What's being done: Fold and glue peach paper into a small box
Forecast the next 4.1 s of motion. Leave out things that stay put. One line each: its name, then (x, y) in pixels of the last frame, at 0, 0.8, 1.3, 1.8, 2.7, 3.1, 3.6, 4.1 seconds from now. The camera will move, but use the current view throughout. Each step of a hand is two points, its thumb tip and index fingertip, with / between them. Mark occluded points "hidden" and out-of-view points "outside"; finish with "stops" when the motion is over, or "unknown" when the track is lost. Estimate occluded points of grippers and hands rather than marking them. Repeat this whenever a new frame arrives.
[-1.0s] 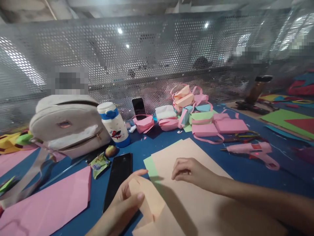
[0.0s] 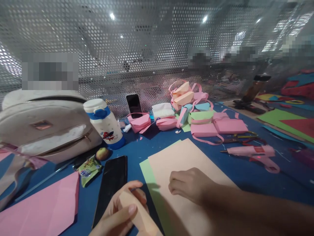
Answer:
folded peach paper box: (141, 218) (142, 225) (141, 230) (151, 229) (150, 229) (148, 232) (150, 201) outside
left hand: (134, 204)/(137, 186) (134, 207)/(138, 188) (136, 207)/(139, 189) (144, 208)/(143, 192) (141, 221)/(148, 207) (137, 208)/(139, 200) (140, 197)/(139, 173) (143, 207)/(152, 196)
right hand: (171, 186)/(173, 192) (196, 170)/(198, 174) (246, 191)/(262, 209) (247, 192)/(258, 201) (161, 146)/(160, 148) (166, 157)/(163, 161) unknown

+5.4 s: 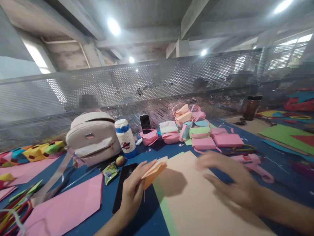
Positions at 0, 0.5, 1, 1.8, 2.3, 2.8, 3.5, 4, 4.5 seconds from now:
folded peach paper box: (154, 172) (161, 175) (159, 175) (164, 176) stops
pink hot glue gun: (249, 163) (249, 163) (229, 169) (197, 192) (194, 191) (194, 191) (195, 191) (197, 191) (199, 189)
left hand: (148, 175)/(154, 165) (155, 178)/(162, 169) (152, 179)/(161, 170) (157, 189)/(164, 175) (157, 188)/(165, 175) (157, 190)/(165, 175) (156, 189)/(164, 175) stops

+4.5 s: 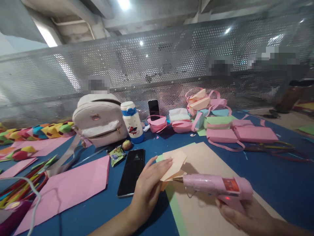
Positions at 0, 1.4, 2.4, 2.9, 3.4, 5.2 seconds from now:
folded peach paper box: (173, 168) (169, 165) (169, 165) (168, 165) (167, 165) (166, 167)
pink hot glue gun: (222, 188) (228, 184) hidden hidden hidden (233, 151)
left hand: (162, 178)/(174, 164) (158, 173)/(170, 160) (158, 172)/(170, 160) (158, 172)/(169, 159) (157, 170)/(168, 157) (156, 170)/(168, 160)
right hand: (215, 207)/(218, 212) (220, 203)/(209, 185) unknown

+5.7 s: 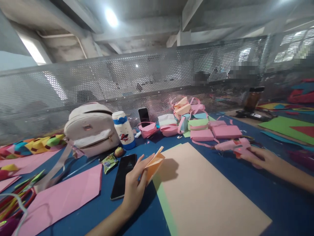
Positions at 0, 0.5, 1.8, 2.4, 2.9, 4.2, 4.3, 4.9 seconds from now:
folded peach paper box: (154, 165) (156, 165) (154, 169) (151, 170) (152, 179) (150, 183) stops
pink hot glue gun: (235, 146) (250, 155) (260, 162) stops
left hand: (146, 167)/(154, 157) (149, 166)/(154, 157) (148, 168)/(155, 159) (143, 170)/(152, 163) (146, 177)/(157, 172) (145, 176)/(145, 179) stops
right hand: (239, 154)/(239, 159) (256, 164)/(252, 166) (285, 178)/(280, 167) (155, 172)/(149, 150) (155, 169)/(157, 169) (158, 167)/(161, 169) stops

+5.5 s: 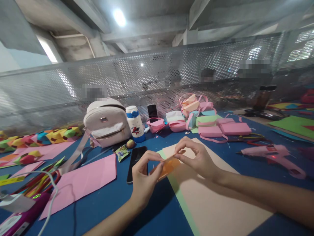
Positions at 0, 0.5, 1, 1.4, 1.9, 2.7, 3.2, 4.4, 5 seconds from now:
left hand: (163, 160)/(163, 164) (166, 161)/(166, 165) (167, 164)/(167, 167) (167, 165)/(169, 167) (166, 167)/(170, 172) (166, 169)/(170, 172) (166, 165)/(168, 171) (164, 161)/(165, 169) (162, 158)/(162, 163)
right hand: (174, 153)/(175, 156) (172, 158)/(175, 162) (173, 160)/(176, 164) (173, 162)/(176, 165) (172, 165)/(174, 167) (173, 163)/(176, 166) (174, 159)/(176, 161) (176, 154)/(177, 157) (178, 151)/(179, 155)

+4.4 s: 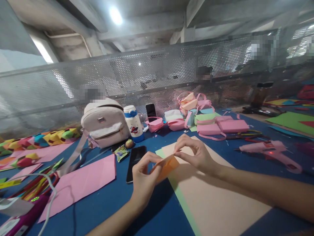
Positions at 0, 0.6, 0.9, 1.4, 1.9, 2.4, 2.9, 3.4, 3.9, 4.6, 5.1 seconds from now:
folded peach paper box: (167, 166) (166, 164) (166, 164) (167, 172) (167, 174) (167, 175) (167, 175) (166, 174) (168, 175) (167, 172) (166, 174)
left hand: (162, 160)/(164, 168) (160, 157)/(161, 162) (160, 157)/(159, 162) (165, 166)/(167, 171) (165, 166)/(169, 172) (165, 167)/(169, 172) (168, 167)/(170, 173) (167, 166)/(170, 171) stops
right hand: (174, 152)/(175, 156) (176, 150)/(178, 153) (176, 149)/(178, 152) (172, 167)/(173, 164) (172, 166)/(173, 167) (173, 167)/(173, 167) (173, 168)/(173, 168) (174, 168)/(172, 167) (174, 167)/(174, 167) (174, 163)/(175, 164) (172, 167)/(173, 167)

